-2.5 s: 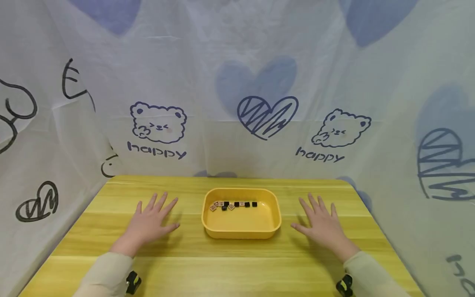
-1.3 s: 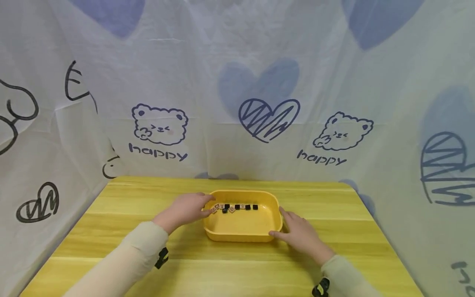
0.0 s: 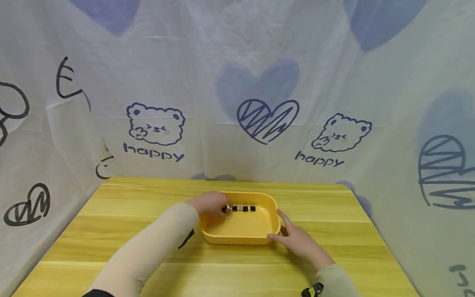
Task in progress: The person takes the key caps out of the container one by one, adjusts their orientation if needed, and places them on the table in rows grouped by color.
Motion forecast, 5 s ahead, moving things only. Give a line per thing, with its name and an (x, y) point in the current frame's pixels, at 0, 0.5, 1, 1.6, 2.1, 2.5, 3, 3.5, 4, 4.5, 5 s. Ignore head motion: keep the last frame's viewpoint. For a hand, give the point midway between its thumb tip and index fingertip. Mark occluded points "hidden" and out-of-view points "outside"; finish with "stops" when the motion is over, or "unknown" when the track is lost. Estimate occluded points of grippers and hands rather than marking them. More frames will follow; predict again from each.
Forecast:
black keycap: (222, 213) (222, 213) (224, 216) (226, 217) (230, 220) (238, 224) (256, 236) (267, 252) (268, 259) stops
left hand: (226, 209) (223, 211) (223, 213) (228, 216) (234, 221) (242, 223) (257, 233) (266, 249) (268, 256) stops

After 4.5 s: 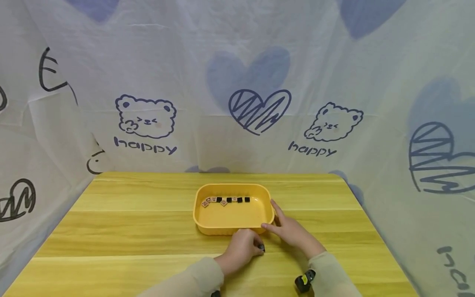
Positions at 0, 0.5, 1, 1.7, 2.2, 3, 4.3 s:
black keycap: (219, 200) (219, 200) (219, 200) (219, 200) (219, 200) (219, 200) (224, 212)
left hand: (261, 246) (261, 247) (261, 246) (246, 231) (224, 208) (221, 201) (224, 211)

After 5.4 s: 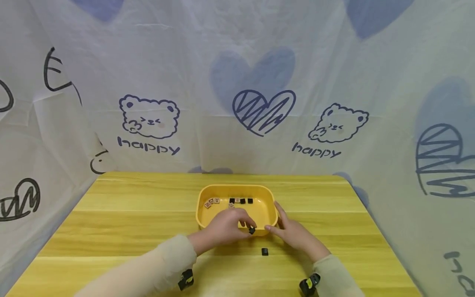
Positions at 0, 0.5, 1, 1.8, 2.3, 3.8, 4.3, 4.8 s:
black keycap: (252, 230) (255, 244) (257, 250) stops
left hand: (252, 226) (255, 241) (255, 247) (256, 248) (256, 249) (246, 233) (241, 210) (236, 201)

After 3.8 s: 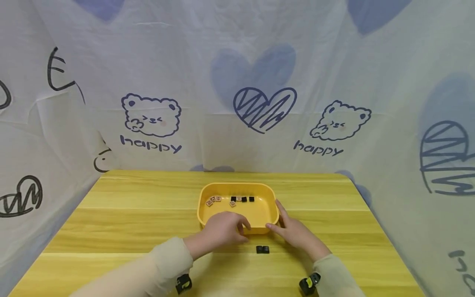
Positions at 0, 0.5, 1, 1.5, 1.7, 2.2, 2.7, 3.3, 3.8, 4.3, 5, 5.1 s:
black keycap: (244, 200) (244, 200) (244, 200) (244, 200) (244, 201) (244, 209) (244, 217) (245, 219) (249, 211) (253, 212) (254, 219) (254, 222)
left hand: (247, 231) (242, 208) (238, 200) (243, 203) (244, 203) (242, 208) (242, 214) (243, 218) (248, 211) (252, 211) (253, 217) (253, 219)

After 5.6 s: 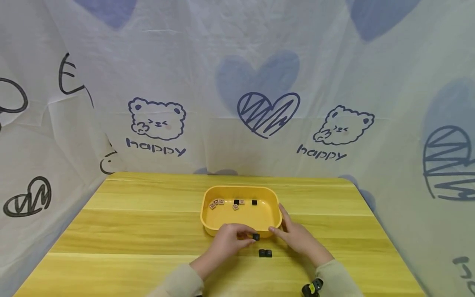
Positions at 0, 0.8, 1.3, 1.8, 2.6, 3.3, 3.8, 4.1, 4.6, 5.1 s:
black keycap: (256, 237) (252, 249) (254, 252) stops
black keycap: (255, 202) (255, 202) (255, 202) (255, 202) (255, 202) (255, 202) (255, 202) (255, 202) (254, 205) (252, 215)
left hand: (254, 233) (250, 246) (251, 248) (252, 249) (253, 246) (243, 211) (249, 202) (253, 203) (255, 207) (249, 215)

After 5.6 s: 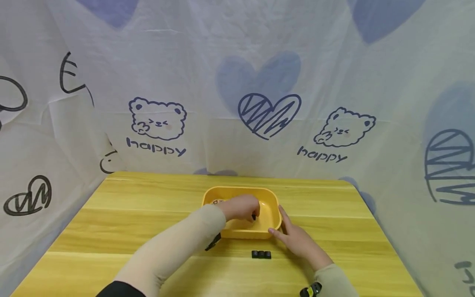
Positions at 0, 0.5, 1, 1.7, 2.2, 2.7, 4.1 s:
black keycap: (254, 217) (253, 212) (249, 220) (250, 244) (248, 253) stops
left hand: (253, 217) (253, 212) (248, 217) (248, 242) (246, 250) (247, 251) (247, 227)

